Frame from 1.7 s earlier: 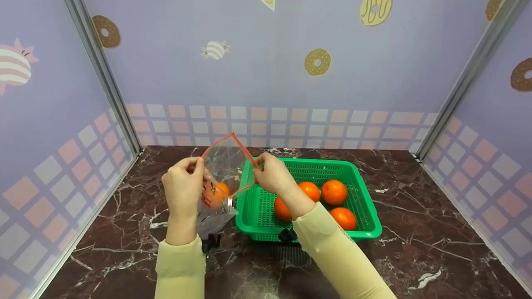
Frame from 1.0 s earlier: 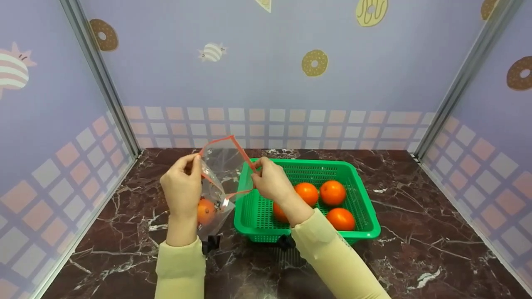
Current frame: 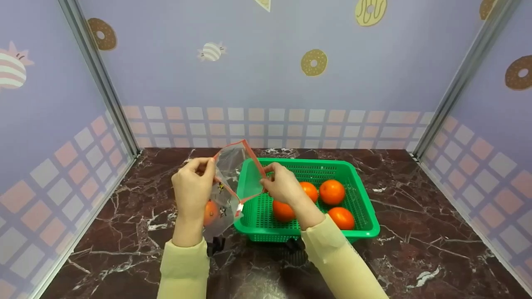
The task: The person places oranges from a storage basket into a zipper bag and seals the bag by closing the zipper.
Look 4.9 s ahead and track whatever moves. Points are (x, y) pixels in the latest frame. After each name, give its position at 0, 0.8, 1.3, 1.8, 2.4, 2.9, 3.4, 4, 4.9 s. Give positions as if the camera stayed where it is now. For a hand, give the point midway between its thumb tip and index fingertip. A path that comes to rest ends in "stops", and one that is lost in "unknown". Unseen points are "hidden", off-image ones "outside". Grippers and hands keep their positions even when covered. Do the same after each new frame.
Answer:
right hand: (258, 173) (269, 174) (283, 176) (298, 180) (316, 184) (324, 196) (325, 201) (325, 216) (329, 216)

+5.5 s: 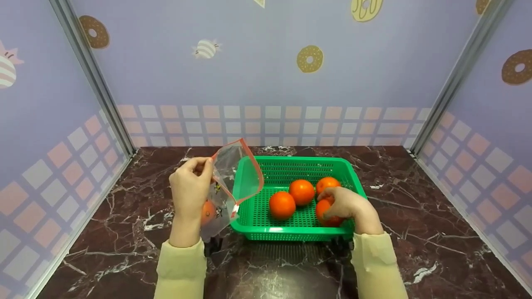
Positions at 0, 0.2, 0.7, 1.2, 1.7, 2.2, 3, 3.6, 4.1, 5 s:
orange: (330, 213) (325, 207) (318, 199) (312, 194) (309, 188) (302, 181) (288, 173) (281, 169) (274, 167) (249, 171)
right hand: (320, 204) (316, 199) (310, 189) (306, 182) (304, 176) (300, 169) (287, 160) (280, 156) (272, 155) (245, 159)

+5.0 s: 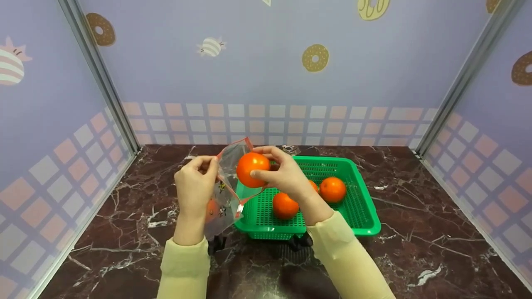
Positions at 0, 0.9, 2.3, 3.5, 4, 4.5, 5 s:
orange: (254, 169) (218, 192) stops
right hand: (249, 158) (245, 164) (254, 162) (271, 159) (280, 161) (287, 163) (290, 166)

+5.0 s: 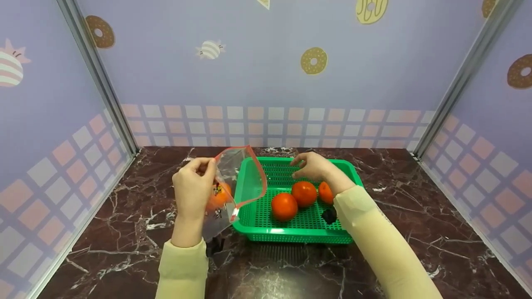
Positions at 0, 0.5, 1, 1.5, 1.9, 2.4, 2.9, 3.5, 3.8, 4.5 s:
orange: (304, 194) (304, 194) (304, 194) (303, 194) (303, 194) (305, 192) (307, 189) (307, 185) (305, 180) (301, 172)
right hand: (289, 168) (290, 178) (292, 186) (292, 190) (292, 191) (294, 188) (296, 184) (297, 179) (296, 174) (294, 164)

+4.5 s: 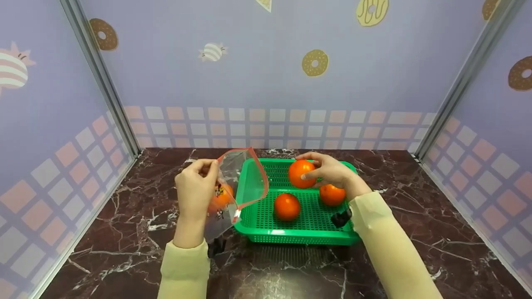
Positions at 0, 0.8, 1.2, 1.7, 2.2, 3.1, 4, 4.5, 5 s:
orange: (303, 174) (299, 169) (298, 168) (296, 168) (290, 169) (277, 173) (263, 177) (256, 183) (253, 185)
right hand: (296, 165) (294, 158) (294, 157) (293, 158) (288, 158) (274, 162) (256, 169) (248, 176) (244, 177)

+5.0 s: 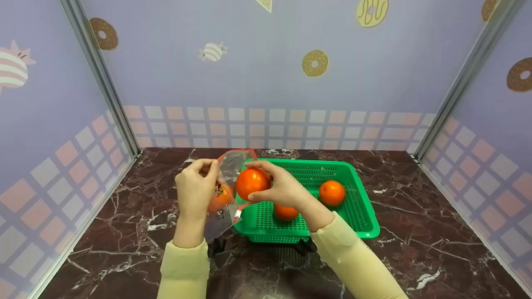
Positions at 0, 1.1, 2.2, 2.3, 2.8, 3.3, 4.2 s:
orange: (253, 184) (223, 194) stops
right hand: (244, 177) (246, 178) (254, 175) (255, 174) (260, 171) (267, 169) (279, 165)

